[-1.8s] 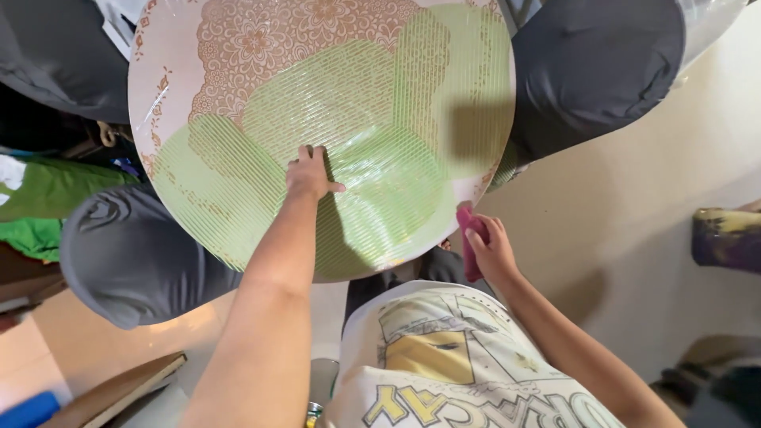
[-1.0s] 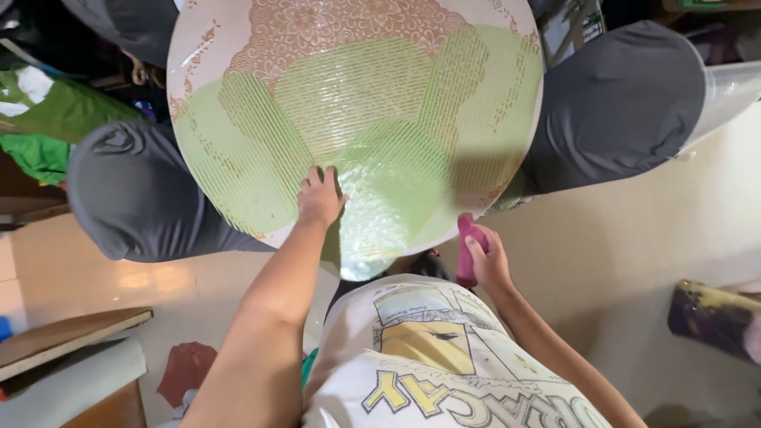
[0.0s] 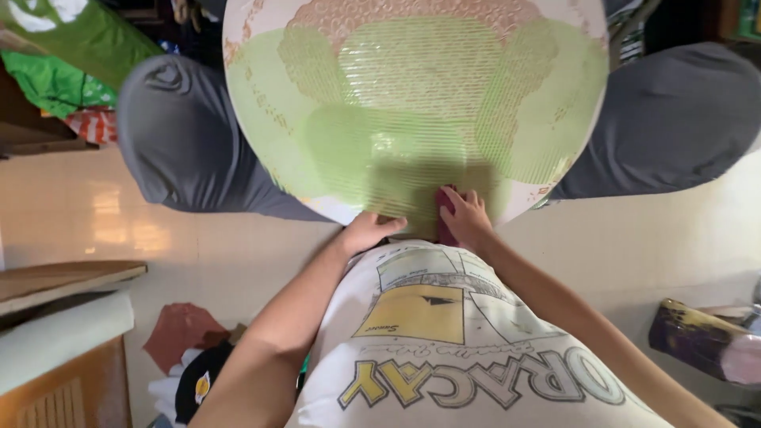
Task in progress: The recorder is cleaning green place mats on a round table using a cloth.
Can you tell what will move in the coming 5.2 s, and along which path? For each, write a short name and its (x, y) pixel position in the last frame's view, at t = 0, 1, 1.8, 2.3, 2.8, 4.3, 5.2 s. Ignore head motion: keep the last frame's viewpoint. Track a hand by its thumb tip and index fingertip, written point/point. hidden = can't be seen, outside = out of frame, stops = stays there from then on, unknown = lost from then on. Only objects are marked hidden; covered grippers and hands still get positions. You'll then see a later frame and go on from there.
dark pink cloth: (446, 212) (426, 167) (477, 120) (404, 197) (521, 225) (381, 190) (441, 128)
green ribbed place mat: (390, 169) (401, 166) (416, 173) (420, 181) (422, 192) (395, 173) (401, 184)
left hand: (402, 222)/(401, 205) (331, 175)/(328, 165) (345, 183)/(341, 185) (344, 182)/(342, 175) (316, 196)/(317, 186) (337, 209)/(339, 211) (343, 214)/(345, 231)
right hand: (442, 211)/(445, 188) (421, 185)/(417, 169) (465, 128)/(472, 116) (403, 221)/(395, 206) (534, 202)/(515, 204) (384, 210)/(376, 194) (433, 145)/(433, 130)

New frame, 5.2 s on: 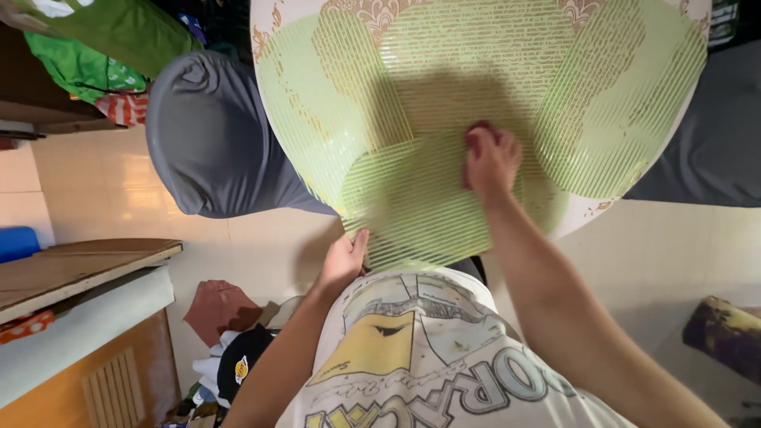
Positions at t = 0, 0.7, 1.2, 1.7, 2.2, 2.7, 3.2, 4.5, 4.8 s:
dark pink cloth: (477, 136) (501, 118) (468, 178) (461, 197) (555, 182) (513, 226) (518, 241) (428, 192) (487, 170)
green ribbed place mat: (428, 200) (444, 197) (427, 187) (446, 181) (385, 207) (422, 161) (453, 179) (422, 181) (437, 184)
left hand: (366, 231)/(368, 246) (373, 222)/(377, 230) (354, 212)/(363, 218) (373, 209)/(380, 219) (326, 172)/(324, 172) (463, 137)/(454, 99) (361, 192)/(325, 185) (351, 204)/(348, 191) (355, 209)/(351, 192)
right hand: (467, 153)/(467, 137) (493, 134)/(496, 117) (462, 196)/(460, 186) (458, 213)/(455, 207) (568, 171)/(577, 147) (496, 201)/(492, 189) (522, 206)/(517, 210) (424, 210)/(424, 197) (478, 180)/(479, 169)

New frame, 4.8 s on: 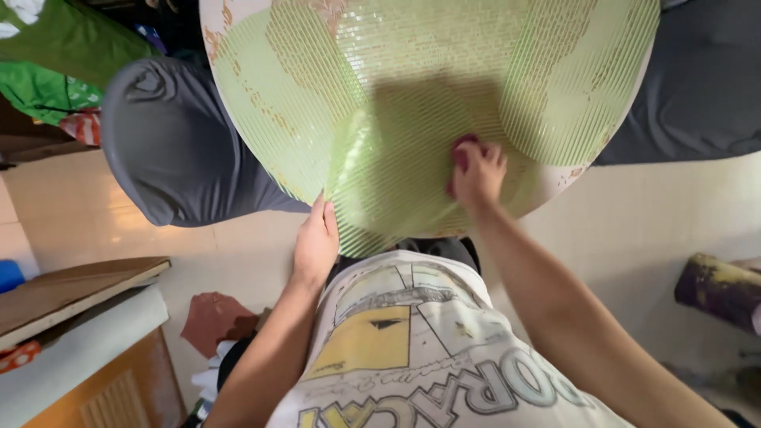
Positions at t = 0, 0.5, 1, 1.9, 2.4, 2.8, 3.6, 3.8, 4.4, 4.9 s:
dark pink cloth: (463, 152) (479, 134) (465, 120) (502, 176) (515, 192) stops
green ribbed place mat: (410, 170) (420, 179) (419, 189) (320, 161) (501, 165) (509, 137) (468, 36) (455, 7) outside outside
left hand: (330, 203)/(325, 186) (340, 212)/(338, 190) (343, 215)/(345, 204) (243, 212)/(244, 200) (384, 213)/(426, 205) (418, 188)/(415, 163) (432, 100)/(416, 70) (424, 73)/(403, 39) (424, 14)/outside (425, 1)/outside
right hand: (454, 163)/(454, 152) (472, 150)/(471, 136) (459, 128)/(458, 120) (491, 188)/(503, 163) (712, 114)/(586, 122) (586, 160)/(579, 142) (538, 73)/(543, 61) (543, 46)/(555, 31) outside (474, 7)/outside

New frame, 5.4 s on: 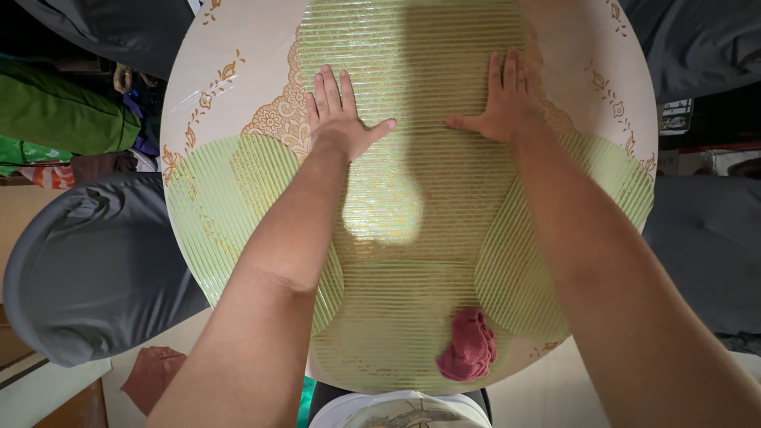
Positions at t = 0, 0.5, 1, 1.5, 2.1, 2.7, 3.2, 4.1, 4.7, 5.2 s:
dark pink cloth: (467, 346) (467, 346) (467, 346) (467, 346) (467, 346) (467, 346) (467, 346) (481, 343) (439, 336) hidden
green ribbed place mat: (410, 65) (415, 59) (411, 65) (413, 63) (413, 62) (418, 45) (420, 46) (440, 103) stops
left hand: (394, 122)/(340, 70) (399, 136)/(340, 72) (401, 148)/(349, 67) (401, 146)/(352, 63) (401, 141)/(351, 64) (463, 65)/(441, 1) (410, 114)/(404, 78) (424, 272)/(416, 232) (394, 369)/(396, 333) (462, 369)/(457, 325)
right hand: (447, 124)/(499, 52) (446, 129)/(495, 58) (442, 139)/(490, 62) (441, 141)/(496, 70) (442, 138)/(494, 64) (440, 132)/(498, 62) (438, 130)/(492, 53) (475, 358)/(505, 337) (438, 369)/(459, 331) (521, 347)/(537, 331)

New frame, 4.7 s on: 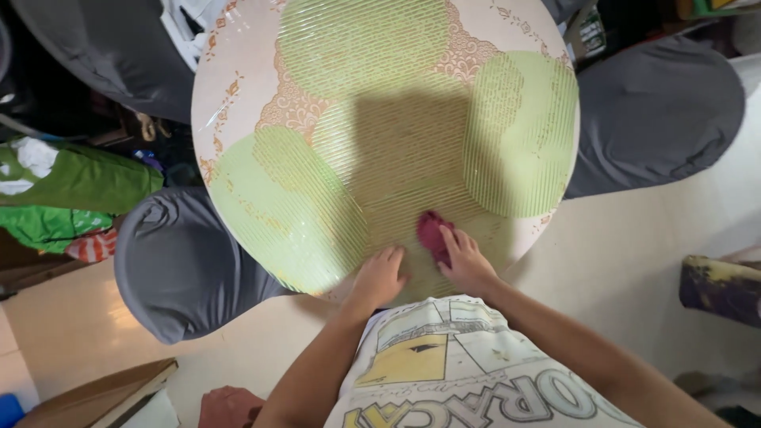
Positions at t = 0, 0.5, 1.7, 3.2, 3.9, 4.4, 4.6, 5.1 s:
dark pink cloth: (434, 237) hidden (410, 246) stops
green ribbed place mat: (521, 133) (521, 133) (501, 133) (497, 143) stops
left hand: (408, 279)/(401, 252) (458, 249)/(441, 213) (481, 202)/(469, 209) (317, 287)/(254, 290) (269, 281)/(263, 274) (276, 281)/(254, 277) (280, 279)/(252, 276) (282, 276)/(257, 274)
right hand: (441, 263)/(448, 224) (505, 225)/(513, 209) (555, 153)/(558, 147) (340, 275)/(330, 245) (346, 220)/(347, 214) (351, 215)/(352, 208) (353, 210)/(356, 201) (351, 214)/(357, 203)

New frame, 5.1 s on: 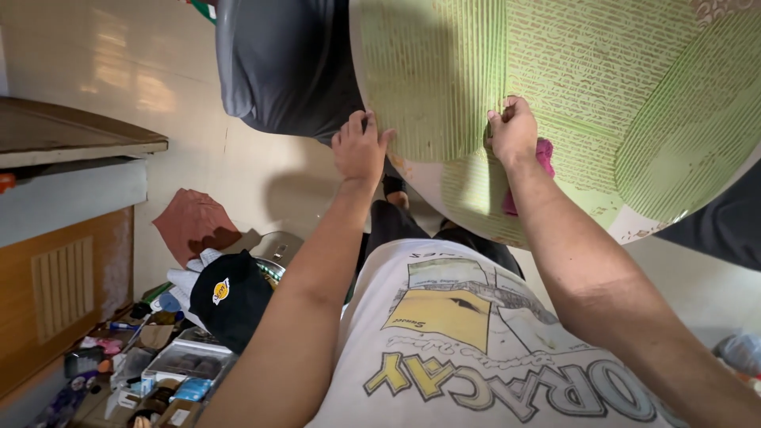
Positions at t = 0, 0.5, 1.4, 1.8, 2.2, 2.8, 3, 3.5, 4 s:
left hand: (391, 132)/(371, 114) (411, 160)/(373, 112) (418, 166)/(366, 114) (413, 164)/(361, 109) (418, 166)/(367, 111) (414, 165)/(378, 111) (411, 162)/(405, 116) (411, 164)/(406, 116) (409, 169)/(405, 119)
right hand: (490, 113)/(502, 106) (485, 116)/(502, 103) (470, 130)/(496, 117) (470, 131)/(498, 116) (473, 130)/(501, 115) (469, 131)/(498, 93) (454, 127)/(460, 96) (429, 130)/(460, 88) (435, 147)/(459, 95)

